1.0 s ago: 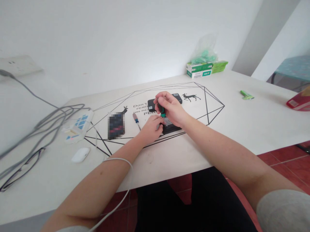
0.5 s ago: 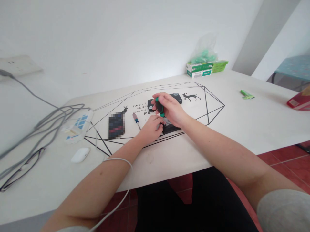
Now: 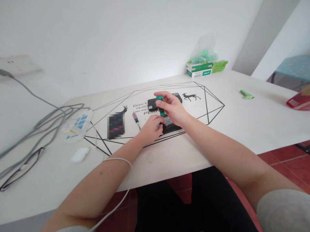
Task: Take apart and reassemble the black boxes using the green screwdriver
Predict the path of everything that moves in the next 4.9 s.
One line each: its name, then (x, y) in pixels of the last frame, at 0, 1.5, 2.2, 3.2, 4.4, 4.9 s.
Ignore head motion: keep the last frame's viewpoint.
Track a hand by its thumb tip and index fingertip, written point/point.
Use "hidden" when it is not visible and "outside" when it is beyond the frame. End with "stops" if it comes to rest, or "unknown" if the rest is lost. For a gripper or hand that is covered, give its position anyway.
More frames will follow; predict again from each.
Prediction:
green and black screwdriver: (161, 109) (161, 109) (159, 110) (165, 102) (173, 96) (174, 97)
left hand: (161, 125)/(165, 126) (160, 126)/(165, 126) (160, 125)/(165, 125) (163, 123)/(163, 125) (167, 129)/(165, 118) (169, 133)/(166, 118)
right hand: (155, 102)/(155, 96) (159, 99)/(153, 96) (156, 103)/(153, 98) (166, 90)/(165, 86) (170, 91)/(170, 87) (169, 91)/(171, 90)

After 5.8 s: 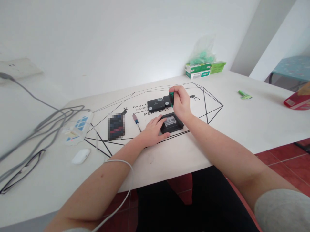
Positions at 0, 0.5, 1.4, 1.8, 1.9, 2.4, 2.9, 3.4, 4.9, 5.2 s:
right hand: (175, 91)/(170, 92) (169, 94)/(171, 91) (169, 95)/(170, 92) (177, 93)/(171, 93) (177, 93)/(171, 92) (172, 93)/(168, 91) (169, 97)/(167, 87) (171, 95)/(170, 87) (171, 95)/(169, 87) (167, 95)/(169, 90)

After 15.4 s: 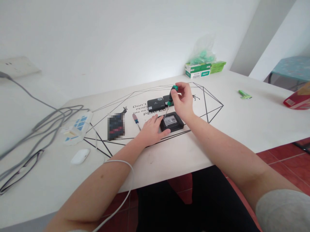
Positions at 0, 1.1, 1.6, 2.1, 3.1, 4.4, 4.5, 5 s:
green and black screwdriver: (171, 99) (170, 101) (171, 101) (187, 97) (183, 102) (182, 107) stops
small screwdriver with clear red and blue handle: (137, 121) (137, 121) (137, 121) (137, 118) (137, 114) (140, 111) (138, 112) (138, 108)
black box with large white label: (171, 122) (171, 122) (171, 122) (171, 122) (171, 122) (165, 122) (163, 121) (162, 121)
left hand: (168, 129)/(162, 117) (159, 122)/(161, 123) (154, 119)/(155, 122) (144, 119)/(147, 119) (139, 114)/(130, 106) (141, 107)/(131, 106) (140, 107)/(129, 106) (141, 106)/(129, 102)
right hand: (173, 90)/(174, 86) (170, 92)/(174, 90) (173, 90)/(177, 89) (192, 91)/(193, 91) (180, 102)/(181, 101) (169, 135)/(159, 116) (166, 135)/(158, 116) (163, 134)/(157, 115)

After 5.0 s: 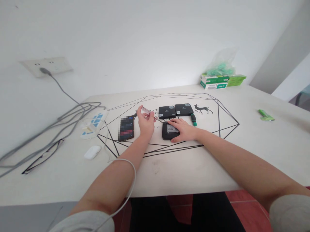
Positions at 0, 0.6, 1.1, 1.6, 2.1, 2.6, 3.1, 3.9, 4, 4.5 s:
small screwdriver with clear red and blue handle: (151, 114) (156, 113) (151, 115) (152, 117) (153, 117) (154, 118) stops
left hand: (153, 111)/(142, 106) (160, 114)/(149, 102) (155, 113)/(144, 107) (157, 115)/(148, 109) (158, 115)/(150, 109) (161, 116)/(154, 110) (162, 117)/(156, 111) (163, 118)/(158, 114) (164, 119)/(159, 114) (162, 117)/(157, 112)

